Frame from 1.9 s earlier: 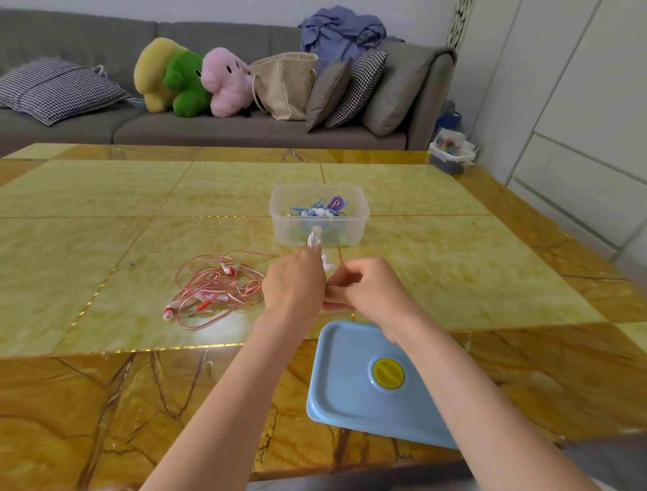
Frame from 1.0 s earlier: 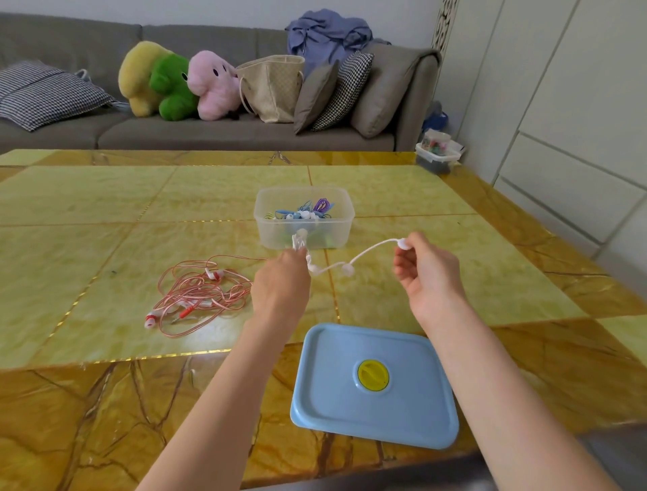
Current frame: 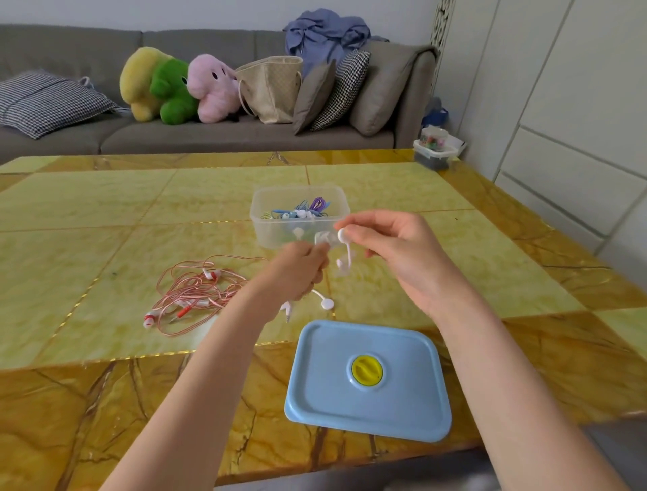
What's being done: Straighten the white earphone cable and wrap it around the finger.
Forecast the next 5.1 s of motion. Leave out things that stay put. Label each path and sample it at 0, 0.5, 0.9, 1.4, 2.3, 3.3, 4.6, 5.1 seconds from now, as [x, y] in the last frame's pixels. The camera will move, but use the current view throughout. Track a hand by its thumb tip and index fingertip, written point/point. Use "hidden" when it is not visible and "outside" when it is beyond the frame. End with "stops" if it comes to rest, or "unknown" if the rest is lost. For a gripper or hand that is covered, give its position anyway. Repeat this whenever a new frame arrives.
white earphones: [323, 243] [352, 278] [340, 276] [360, 270] [370, 292] [322, 236] stops
white magnetic cable tie: [348, 250] [352, 262] [350, 269] [356, 268] [349, 273] [338, 264] [329, 262] [327, 268]
left hand: [326, 239]/[323, 268] [352, 273]/[345, 285] [340, 267]/[344, 287] [360, 270]/[360, 298] [366, 306]/[350, 310] [320, 239]/[322, 258] [319, 242]/[327, 255] [321, 242]/[329, 255]
right hand: [340, 234]/[335, 228] [327, 245]/[320, 246] [324, 248]/[319, 246] [330, 246]/[325, 245] [334, 249]/[335, 246] [334, 261]/[335, 256] [334, 249]/[326, 254] [328, 265]/[317, 260]

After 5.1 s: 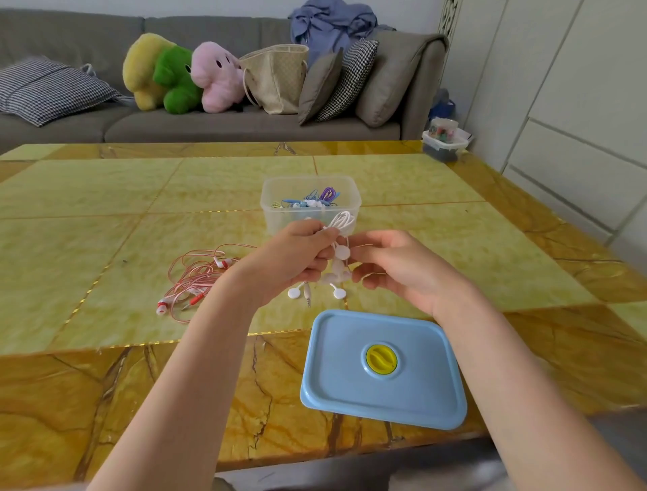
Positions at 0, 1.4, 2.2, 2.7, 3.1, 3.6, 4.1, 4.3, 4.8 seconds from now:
white earphones: [339, 227] [332, 228] [339, 228] [340, 240] [351, 254] [327, 211] [329, 209] [343, 220] [368, 229]
white magnetic cable tie: [342, 257] [343, 242] [355, 237] [353, 240] [361, 239] [326, 226] [327, 233] [327, 238] [357, 217]
left hand: [337, 230]/[345, 244] [330, 242]/[329, 243] [339, 230]/[345, 234] [338, 242]/[345, 255] [366, 259]/[374, 275] [314, 202]/[332, 226] [318, 201]/[315, 235] [334, 207]/[322, 242] [358, 212]/[363, 227]
right hand: [342, 254]/[332, 249] [346, 246]/[345, 236] [353, 229]/[351, 227] [344, 246]/[337, 239] [349, 242]/[347, 237] [342, 243]/[337, 232] [335, 251]/[332, 246] [321, 263]/[314, 262] [337, 231]/[333, 214]

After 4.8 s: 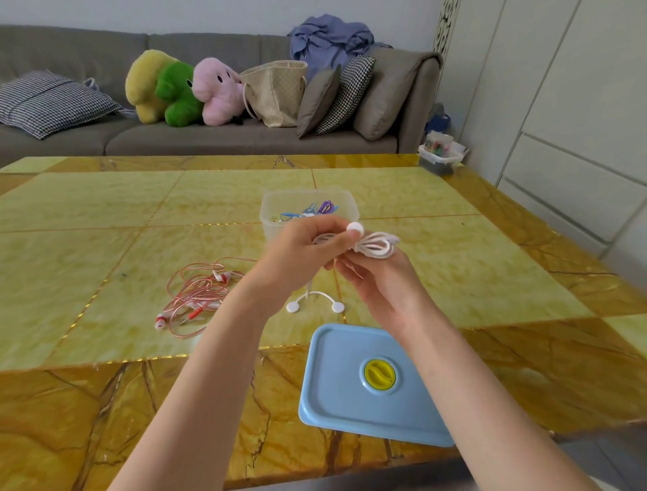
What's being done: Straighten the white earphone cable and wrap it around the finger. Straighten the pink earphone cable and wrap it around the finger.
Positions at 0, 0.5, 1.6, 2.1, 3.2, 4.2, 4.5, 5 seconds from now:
white earphones: [366, 244] [363, 243] [351, 250] [351, 252] [296, 216] stops
white magnetic cable tie: [355, 233] [348, 235] [341, 243] [344, 243] [299, 216] stops
pink earphones: [201, 296] [201, 296] [201, 296] [201, 296] [201, 296] [180, 301] [169, 299] [105, 294]
left hand: [356, 228]/[361, 243] [351, 231]/[351, 239] [341, 240]/[343, 237] [344, 244]/[344, 236] [238, 240]/[256, 238] [190, 292]/[186, 262] [197, 286]/[194, 284] [173, 182]/[198, 171]
right hand: [336, 247]/[332, 230] [347, 243]/[357, 218] [341, 243]/[345, 243] [346, 241]/[347, 245] [316, 190]/[312, 194] [230, 252]/[240, 258] [249, 172]/[243, 174] [216, 266]/[214, 253]

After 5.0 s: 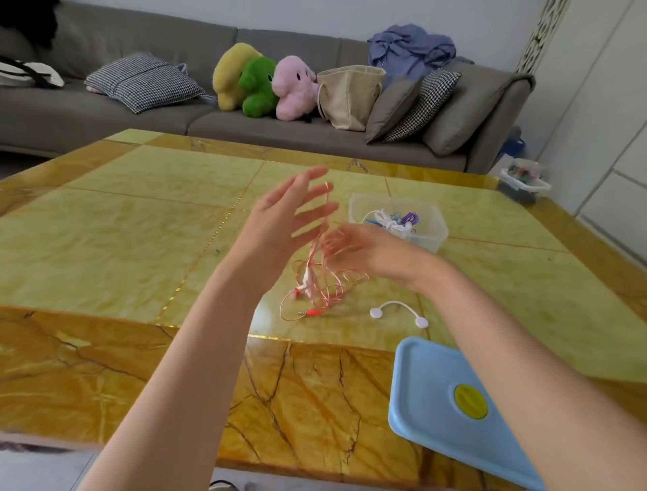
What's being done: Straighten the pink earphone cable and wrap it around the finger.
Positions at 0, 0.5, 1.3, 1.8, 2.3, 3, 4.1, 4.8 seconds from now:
pink earphones: [319, 278] [360, 224] [370, 230] [395, 253] [499, 143] [569, 137] [421, 261] [427, 256]
left hand: [311, 176]/[333, 169] [301, 214]/[289, 205] [280, 202]/[290, 209] [354, 205]/[349, 219] [349, 163]/[361, 193] [443, 196]/[453, 197] [381, 254]/[392, 246] [405, 259]/[407, 250]
right hand: [321, 261]/[318, 248] [365, 192]/[369, 189] [438, 240]/[439, 237] [398, 209]/[391, 220] outside/[497, 65] outside/[455, 11] [423, 252]/[410, 242] [414, 257]/[406, 264]

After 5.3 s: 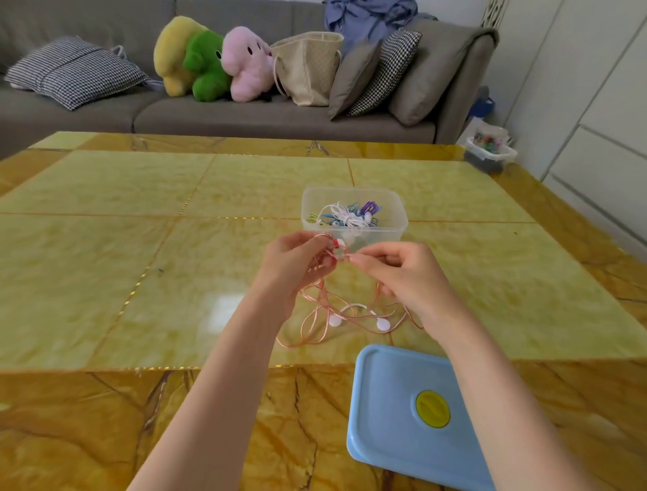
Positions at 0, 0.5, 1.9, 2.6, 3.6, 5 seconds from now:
pink earphones: [346, 288] [365, 293] [373, 287] [373, 287] [369, 271] [386, 291]
left hand: [330, 240]/[334, 240] [354, 257]/[365, 258] [342, 236]/[341, 241] [292, 199]/[294, 202] [341, 207]/[335, 222] [373, 249]/[365, 258]
right hand: [350, 257]/[351, 261] [366, 262]/[367, 270] [392, 250]/[390, 255] [431, 249]/[414, 245] [399, 235]/[384, 246] [458, 202]/[406, 259]

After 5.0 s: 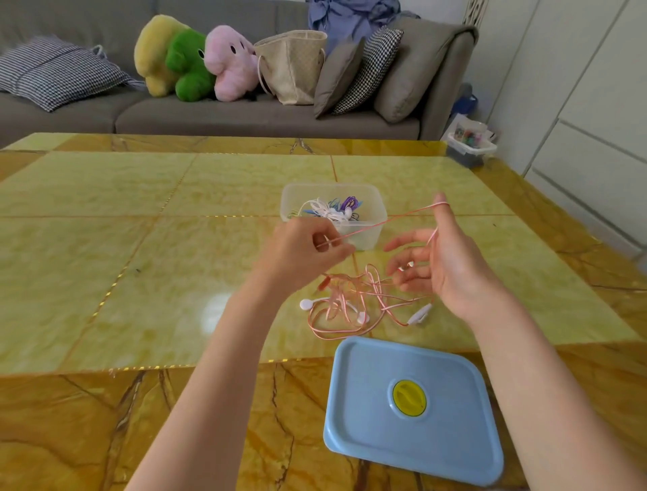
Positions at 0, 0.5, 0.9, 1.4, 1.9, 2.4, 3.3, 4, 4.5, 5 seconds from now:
pink earphones: [362, 283] [367, 284] [365, 276] [364, 280] [365, 281] [364, 281] [372, 277] [365, 267] [369, 271] [371, 271]
left hand: [349, 242]/[341, 251] [355, 246]/[358, 263] [341, 227]/[339, 235] [351, 253]/[359, 233] [358, 250]/[362, 237] [356, 236]/[361, 239] [240, 208]/[244, 206] [352, 222]/[361, 223] [349, 229]/[345, 222] [345, 221]/[343, 232]
right hand: [430, 193]/[381, 251] [437, 175]/[400, 231] [431, 189]/[398, 232] [368, 231]/[356, 235] [367, 249]/[369, 249] [365, 241]/[365, 246] [448, 215]/[438, 210] [386, 221]/[378, 206] [393, 224]/[391, 224] [387, 217]/[386, 235]

